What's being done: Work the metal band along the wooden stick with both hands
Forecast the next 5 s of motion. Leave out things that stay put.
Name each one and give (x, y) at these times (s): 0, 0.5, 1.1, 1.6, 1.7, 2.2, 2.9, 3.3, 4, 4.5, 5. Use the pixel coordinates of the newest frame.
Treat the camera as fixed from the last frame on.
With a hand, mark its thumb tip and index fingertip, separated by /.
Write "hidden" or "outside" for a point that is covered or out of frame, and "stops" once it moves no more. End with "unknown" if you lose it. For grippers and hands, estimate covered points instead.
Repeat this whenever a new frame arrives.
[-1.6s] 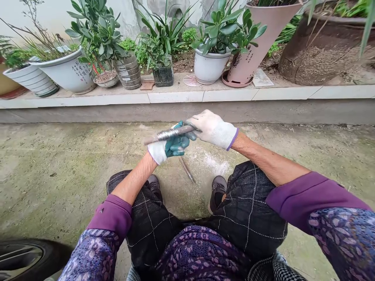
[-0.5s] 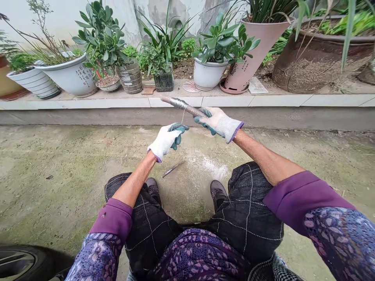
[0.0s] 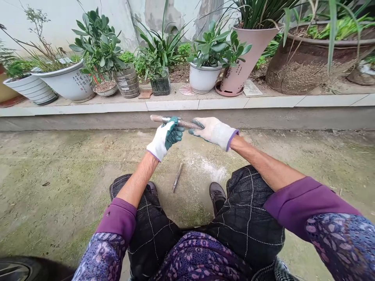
wooden stick with wide wire coil: (177, 123) (190, 106) (201, 155) (193, 121) (192, 123) (191, 153) (185, 128) (188, 137) (191, 136) (193, 135) (190, 112)
wooden stick with narrow wire band: (178, 177) (177, 177) (177, 170) (182, 174) (183, 175) (177, 170) (182, 173) (184, 172) (182, 174) (181, 176) (171, 175)
left hand: (177, 117)/(180, 120) (186, 131)/(189, 132) (188, 145)/(189, 146) (190, 145)/(194, 146) (192, 147)/(197, 148) (181, 145)/(184, 145) (187, 151)/(193, 151) (186, 158)/(191, 158) unknown
right hand: (191, 132)/(192, 129) (196, 117)/(196, 115) (207, 157)/(210, 156) (201, 128)/(203, 130) (199, 129)/(202, 130) (201, 155)/(202, 155) (195, 135)/(196, 134) (197, 142)/(197, 140) unknown

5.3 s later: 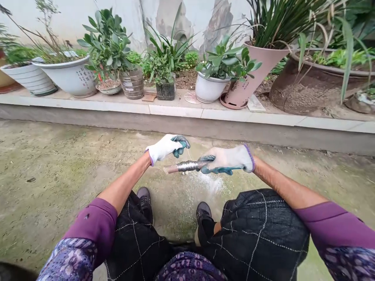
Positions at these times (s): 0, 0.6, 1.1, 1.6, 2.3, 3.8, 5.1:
wooden stick with wide wire coil: (190, 165) (192, 131) (192, 127) (192, 152) (193, 156) (184, 137) (186, 127)
wooden stick with narrow wire band: (171, 184) (176, 181) (173, 188) (167, 173) (169, 181) (168, 169) (173, 173)
left hand: (183, 149)/(188, 149) (191, 152)/(193, 152) (192, 153)/(194, 153) (184, 158)/(186, 156) (182, 158)/(186, 158) (185, 149)/(186, 148) (183, 155)/(186, 153)
right hand: (202, 173)/(201, 173) (199, 143)/(203, 141) (198, 138)/(200, 140) (199, 158)/(203, 158) (202, 161)/(205, 161) (193, 146)/(196, 146) (191, 137)/(194, 138)

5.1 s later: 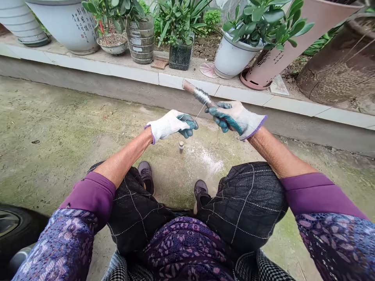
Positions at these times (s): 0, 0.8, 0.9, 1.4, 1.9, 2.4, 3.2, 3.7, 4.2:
wooden stick with wide wire coil: (203, 98) (200, 122) (199, 118) (193, 111) (191, 106) (195, 107) (191, 83) (159, 76) (152, 103)
wooden stick with narrow wire band: (182, 147) (174, 140) (177, 142) (178, 146) (184, 140) (178, 139) (200, 132) (212, 129) (250, 105)
left hand: (195, 129)/(197, 128) (192, 130)/(194, 130) (194, 127)/(195, 126) (194, 126)/(197, 125) (199, 117)/(198, 115) (206, 106)/(205, 105) (208, 84)/(207, 77) (172, 84)/(166, 84) (165, 90)/(162, 95)
right hand: (207, 111)/(209, 112) (208, 130)/(211, 128) (207, 128)/(209, 126) (201, 123)/(204, 123) (199, 120)/(205, 123) (206, 106)/(205, 116) unknown

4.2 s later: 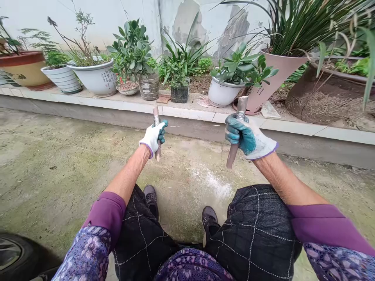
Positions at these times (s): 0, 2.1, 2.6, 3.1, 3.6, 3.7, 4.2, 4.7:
wooden stick with wide wire coil: (157, 133) (152, 126) (176, 128) (194, 131) (195, 129) (195, 128) (192, 131) (200, 138)
wooden stick with narrow wire band: (236, 133) (216, 170) (196, 166) stops
left hand: (168, 122)/(165, 125) (164, 118)/(160, 121) (185, 119)/(183, 122) (187, 133)/(184, 129) (197, 133)/(193, 135) (196, 135)/(192, 136) (193, 140)/(190, 137) (194, 146)/(195, 146)
right hand: (225, 122)/(231, 123) (232, 136)/(234, 131) (183, 149)/(184, 144) (209, 137)/(203, 145) (209, 139)/(208, 132) (209, 137)/(209, 132) (203, 142)/(202, 135) (207, 146)/(203, 151)

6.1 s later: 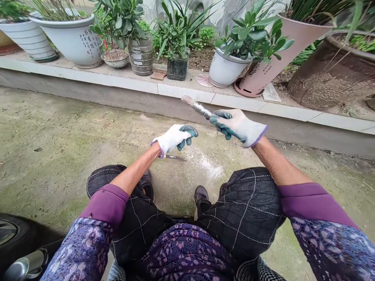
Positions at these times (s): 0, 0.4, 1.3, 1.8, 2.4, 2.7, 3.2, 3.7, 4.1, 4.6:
wooden stick with wide wire coil: (203, 111) (198, 141) (195, 140) (200, 123) (192, 151) (200, 129) (194, 156) (200, 121) (201, 132) (197, 149)
wooden stick with narrow wire band: (175, 158) (175, 164) (172, 160) (176, 165) (166, 182) (164, 177) (177, 154) (178, 156) (175, 157) (175, 159)
left hand: (193, 135)/(197, 136) (191, 142)/(191, 145) (188, 135)/(192, 137) (193, 160)/(198, 162) (182, 145)/(187, 145) (193, 142)/(196, 142) (187, 139)/(191, 139) (190, 137)/(194, 137) (191, 142)/(195, 143) (188, 141)/(190, 142)
right hand: (209, 122)/(209, 124) (205, 145)/(207, 146) (207, 146)/(205, 146) (209, 131)/(207, 124) (206, 158)/(204, 157) (209, 137)/(210, 135) (207, 159)/(207, 158) (207, 136)/(206, 134) (208, 139)/(209, 136) (210, 152)/(210, 152)

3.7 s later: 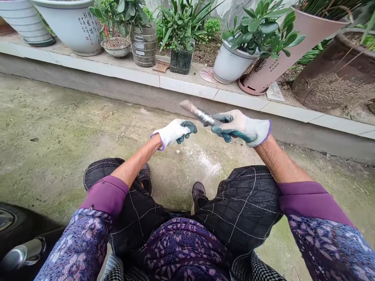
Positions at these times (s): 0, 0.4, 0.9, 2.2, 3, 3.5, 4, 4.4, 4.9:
wooden stick with wide wire coil: (203, 116) (202, 127) (198, 144) (198, 132) (199, 110) (193, 111) (203, 119) (206, 115) (210, 113)
wooden stick with narrow wire band: (178, 151) (176, 152) (175, 154) (178, 151) (177, 152) (179, 136) (178, 158) (190, 143) (172, 155)
left hand: (191, 132)/(195, 133) (193, 137)/(196, 139) (189, 136)/(191, 137) (187, 132)/(190, 133) (187, 121)/(191, 116) (191, 115)/(190, 113) (201, 111)/(199, 115) (206, 110)/(203, 113) (204, 119)/(203, 121)
right hand: (209, 132)/(208, 130) (209, 135)/(210, 132) (210, 148)/(211, 148) (206, 144)/(203, 141) (198, 122)/(201, 121) (193, 125)/(195, 125) (206, 129)/(206, 122) (211, 124)/(206, 124) (213, 123)/(211, 117)

